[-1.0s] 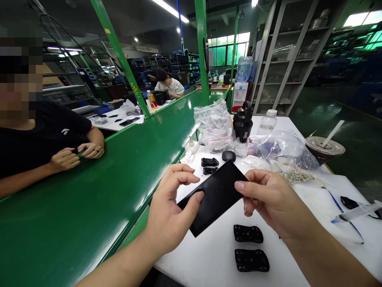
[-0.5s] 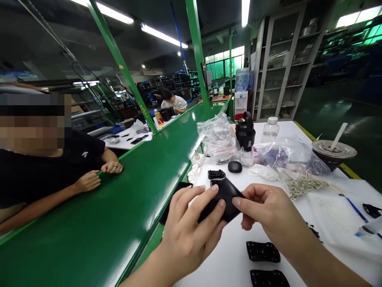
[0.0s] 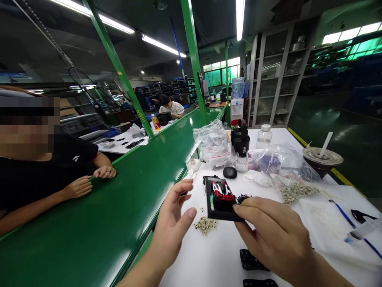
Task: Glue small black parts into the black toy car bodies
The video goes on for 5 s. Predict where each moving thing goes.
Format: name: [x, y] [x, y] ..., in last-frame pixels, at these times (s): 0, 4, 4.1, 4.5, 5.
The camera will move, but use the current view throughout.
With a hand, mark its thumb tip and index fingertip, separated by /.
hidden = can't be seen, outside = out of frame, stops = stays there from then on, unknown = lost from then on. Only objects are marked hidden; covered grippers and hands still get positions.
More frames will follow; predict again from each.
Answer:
glue syringe with blue tip: [364, 230] [340, 208] [337, 211] [346, 206] [343, 203]
black toy car body: [260, 284] [260, 284] [260, 284] [260, 284] [261, 250]
black toy car body: [252, 261] [252, 261] [252, 261] [252, 261] [255, 231]
right hand: [242, 211]/[236, 213] [347, 217]/[338, 200] [344, 215]/[335, 205] [345, 195]/[341, 204] [342, 190]/[338, 196]

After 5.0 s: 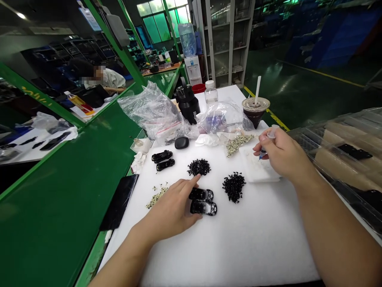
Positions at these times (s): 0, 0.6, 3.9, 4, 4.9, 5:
glue syringe with blue tip: [266, 145] [266, 144] hidden hidden [217, 132] [216, 136]
black toy car body: [204, 208] [203, 208] [192, 215] [185, 212] [206, 171] [206, 173]
left hand: [197, 214]/[202, 177] [192, 217]/[193, 196] [184, 231]/[189, 210] [176, 225]/[179, 204] [208, 179]/[210, 169] [209, 180]/[210, 174]

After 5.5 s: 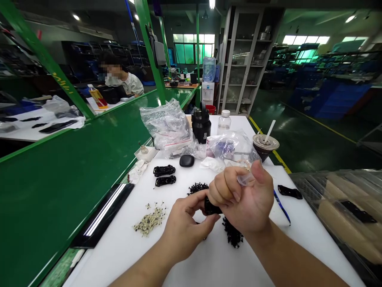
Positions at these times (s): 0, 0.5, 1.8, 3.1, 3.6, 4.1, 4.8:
glue syringe with blue tip: [245, 179] [245, 178] [241, 181] [264, 155] [267, 183] stops
black toy car body: [213, 206] [213, 207] [213, 210] hidden [184, 276] [187, 272] [187, 272]
right hand: [262, 153]/[243, 199] [271, 151]/[248, 200] [256, 155]/[245, 204] [276, 155]/[266, 166] [256, 178]/[257, 172] unknown

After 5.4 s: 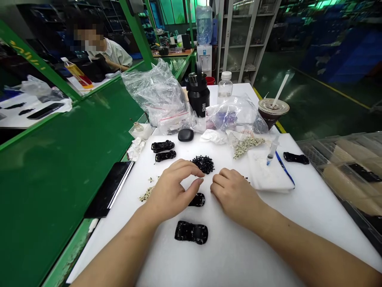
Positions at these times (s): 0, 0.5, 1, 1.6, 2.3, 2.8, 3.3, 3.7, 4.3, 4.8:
tiny black and beige part: hidden [211, 186] [199, 175] [159, 234] [175, 228] hidden hidden hidden hidden hidden
left hand: [200, 178]/[204, 177] [210, 188]/[216, 184] [197, 173]/[200, 173] [157, 232]/[158, 234] [168, 238]/[179, 234] [171, 236]/[178, 230] [174, 234]/[179, 228] [173, 233]/[176, 231] [168, 235]/[175, 233] [167, 243]/[177, 234]
right hand: [217, 188]/[216, 195] [212, 185]/[212, 192] [213, 198]/[205, 196] [204, 237]/[195, 230] [203, 237]/[198, 231] [202, 237]/[200, 229] [200, 237]/[197, 228] stops

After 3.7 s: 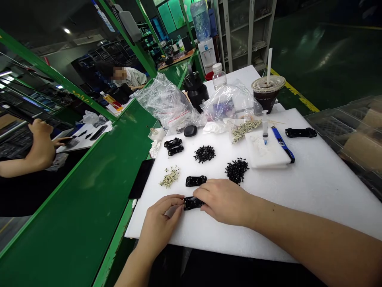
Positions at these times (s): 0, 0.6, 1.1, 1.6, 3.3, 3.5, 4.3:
black toy car body: [194, 203] [194, 203] [194, 203] [194, 203] [169, 176] [169, 148] [174, 145]
left hand: [182, 204]/[186, 204] [180, 206]/[185, 205] [179, 212]/[186, 206] [180, 213]/[186, 208] [167, 183]/[166, 172] [166, 154]/[164, 147] [160, 158]/[160, 155]

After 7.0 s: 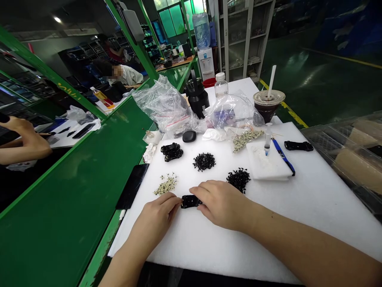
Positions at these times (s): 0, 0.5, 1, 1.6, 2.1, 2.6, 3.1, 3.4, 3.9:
left hand: [178, 203]/[182, 203] [177, 202]/[183, 204] [177, 202]/[182, 206] [180, 200]/[182, 202] [175, 201]/[178, 208] [179, 201]/[183, 202] [177, 216]/[183, 202] [179, 215]/[184, 203] [178, 213]/[184, 203]

